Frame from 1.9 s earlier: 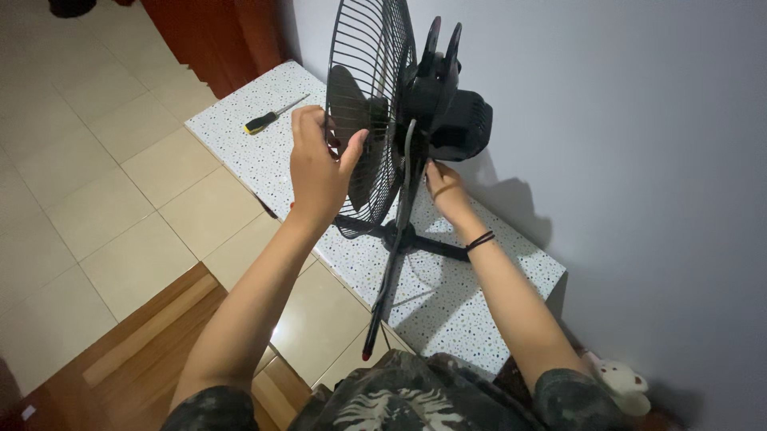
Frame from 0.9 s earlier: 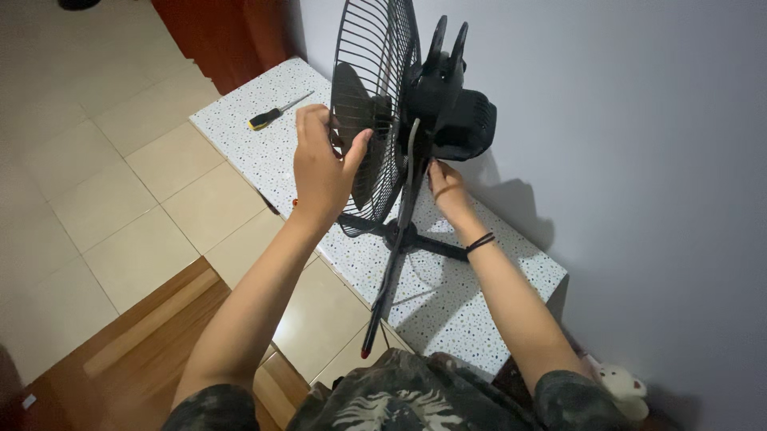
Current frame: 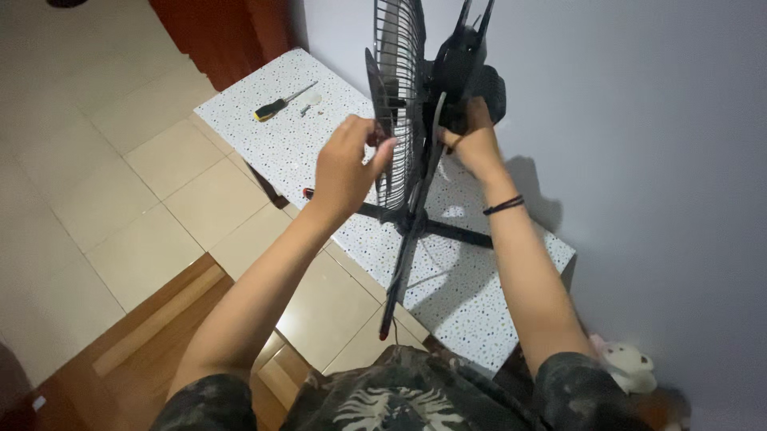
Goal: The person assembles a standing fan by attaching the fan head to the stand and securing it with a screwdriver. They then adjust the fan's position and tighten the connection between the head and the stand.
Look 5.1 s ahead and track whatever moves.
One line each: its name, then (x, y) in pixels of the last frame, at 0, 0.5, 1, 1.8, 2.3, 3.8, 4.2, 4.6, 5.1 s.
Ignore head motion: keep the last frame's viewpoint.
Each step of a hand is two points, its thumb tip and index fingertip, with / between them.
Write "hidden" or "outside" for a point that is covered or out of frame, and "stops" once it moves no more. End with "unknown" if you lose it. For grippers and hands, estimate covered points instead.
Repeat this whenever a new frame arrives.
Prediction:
black standing fan: (427, 117) (436, 111) (442, 111) (433, 117) (448, 190) stops
left hand: (395, 143)/(378, 136) (390, 139)/(378, 128) (389, 140)/(377, 130) (385, 150)/(370, 138) (364, 177)/(348, 167) (79, 385)/(71, 385) (54, 235)/(49, 235) (78, 149)/(75, 149) (99, 72)/(99, 72)
right hand: (438, 129)/(453, 103) (439, 118)/(453, 105) (442, 117)/(458, 102) (468, 137)/(470, 133) (422, 219)/(426, 211) (128, 369)/(114, 342) (108, 236)/(101, 219) (125, 164)/(124, 150) (137, 98)/(139, 88)

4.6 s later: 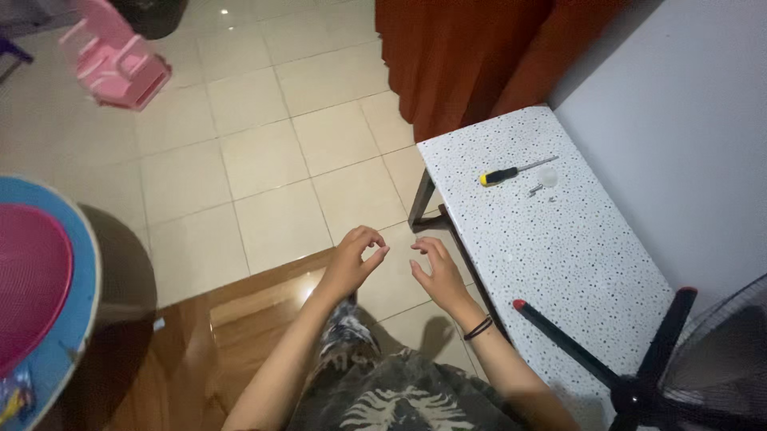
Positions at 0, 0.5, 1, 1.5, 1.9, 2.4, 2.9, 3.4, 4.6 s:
black and yellow screwdriver: (515, 171) (515, 171) (515, 171) (515, 171) (512, 174) (508, 182) (505, 172) (500, 170) outside
small metal screw: (532, 194) (532, 194) (532, 194) (532, 194) (531, 197) (535, 195) (530, 209) (526, 224) outside
left hand: (386, 251)/(381, 246) (415, 144)/(412, 140) (482, 133)/(484, 129) (542, 137)/(543, 134) (524, 171)/(519, 163) (513, 182)/(519, 169) (503, 170)/(505, 160) (492, 161)/(501, 160) (434, 430)/outside
right hand: (411, 265)/(414, 248) (432, 174)/(437, 162) (490, 179)/(497, 175) (541, 185)/(547, 183) (539, 188)/(545, 186) (543, 184)/(547, 186) (536, 203)/(540, 208) (537, 210)/(539, 217) outside

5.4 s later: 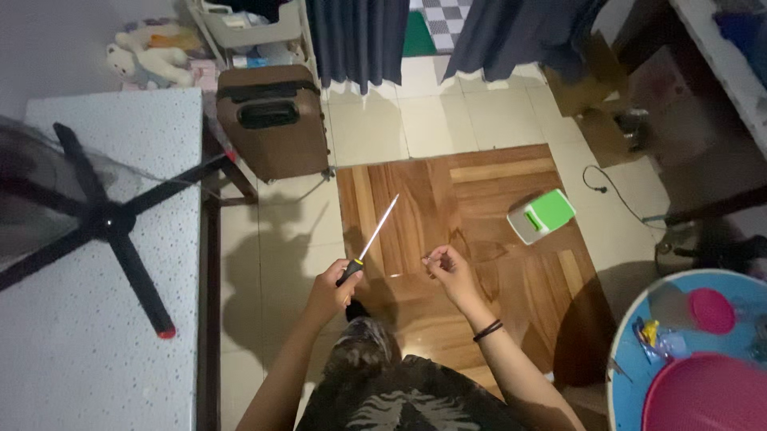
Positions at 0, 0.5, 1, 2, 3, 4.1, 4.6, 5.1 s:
black and yellow screwdriver: (363, 254) (332, 165) (316, 106) (217, 85) (94, 162) (82, 172) (93, 174) (94, 166)
small metal screw: (424, 260) (395, 172) (369, 103) (251, 56) outside hidden hidden hidden
grey power cord: (162, 180) (162, 180) (162, 180) (162, 180) (162, 180) (23, 156) (14, 119) outside
left hand: (359, 274)/(359, 272) (329, 178)/(330, 182) (319, 121)/(314, 136) (230, 95)/(226, 100) (121, 154)/(115, 167) (111, 161)/(104, 175) (120, 166)/(116, 178) (119, 160)/(115, 171)
right hand: (427, 263)/(433, 260) (396, 175)/(402, 173) (374, 101)/(374, 100) (254, 55)/(250, 55) (7, 131)/outside (131, 194)/(127, 200) (156, 142)/(153, 153) (126, 86)/(129, 87)

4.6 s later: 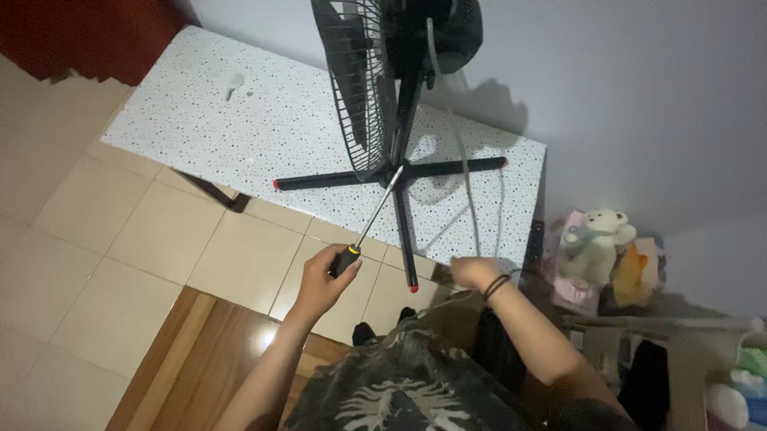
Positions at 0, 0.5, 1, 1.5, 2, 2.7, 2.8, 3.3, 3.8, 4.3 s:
black and yellow screwdriver: (362, 237) (376, 239) (384, 239) (384, 239) (381, 235) (384, 226) stops
small metal screw: hidden hidden hidden hidden (405, 145) (423, 105) (422, 106) (418, 101) (418, 97) (416, 105)
grey power cord: (467, 186) (512, 163) (526, 158) (565, 183) stops
left hand: (358, 263)/(353, 253) (371, 263)/(365, 254) (379, 264)/(374, 254) (384, 264)/(376, 254) (385, 266)/(376, 258) (388, 260)/(381, 252) (388, 256)/(381, 251) stops
right hand: (463, 270)/(458, 261) (542, 266)/(546, 266) (559, 216)/(565, 207) (461, 200)/(466, 190) (408, 158)/(402, 144) (426, 107)/(431, 98) (426, 107)/(429, 100) (423, 106)/(422, 98) (420, 101)/(420, 92) (416, 108)/(423, 99)

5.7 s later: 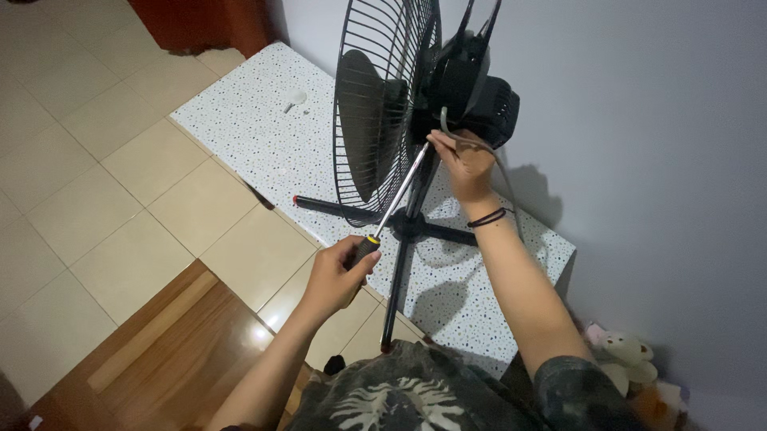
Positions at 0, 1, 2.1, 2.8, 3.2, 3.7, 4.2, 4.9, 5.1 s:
left hand: (377, 256)/(372, 257) (374, 255)/(371, 254) (372, 256)/(369, 254) (370, 255)/(367, 253) (372, 262)/(369, 258) (368, 256)/(371, 264) (364, 249)/(361, 271) (359, 243)/(380, 258) (356, 235)/(378, 258)

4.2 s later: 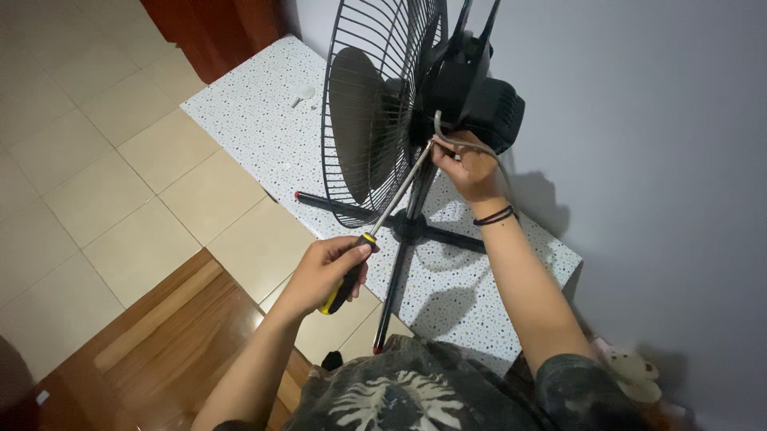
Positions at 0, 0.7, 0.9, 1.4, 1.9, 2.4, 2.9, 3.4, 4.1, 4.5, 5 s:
black standing fan: (409, 125) (409, 125) (409, 125) (409, 125) (414, 120) (415, 125) (417, 129) (422, 128) stops
black and yellow screwdriver: (374, 230) (374, 230) (374, 229) (372, 214) (372, 205) (374, 206) (383, 208) (402, 205) (406, 204) (401, 205) (413, 210)
small metal screw: (431, 141) (431, 141) (432, 137) (432, 132) (436, 127) (436, 128) (433, 130) (437, 125) stops
left hand: (366, 247)/(363, 269) (361, 240)/(382, 256) (358, 233)/(381, 256) (346, 247)/(361, 224) (351, 245)/(348, 211) (350, 253)/(345, 217) (360, 254)/(347, 235) (381, 269)/(375, 231) (382, 268)/(375, 233) (378, 261)/(364, 218) (403, 285)/(400, 265)
right hand: (434, 142)/(440, 137) (433, 143)/(435, 135) (434, 141)/(437, 132) (434, 137)/(447, 133) (439, 132)/(447, 124) (439, 139)/(446, 130) (437, 136)/(449, 122) (441, 130)/(450, 121) (444, 129)/(453, 120) stops

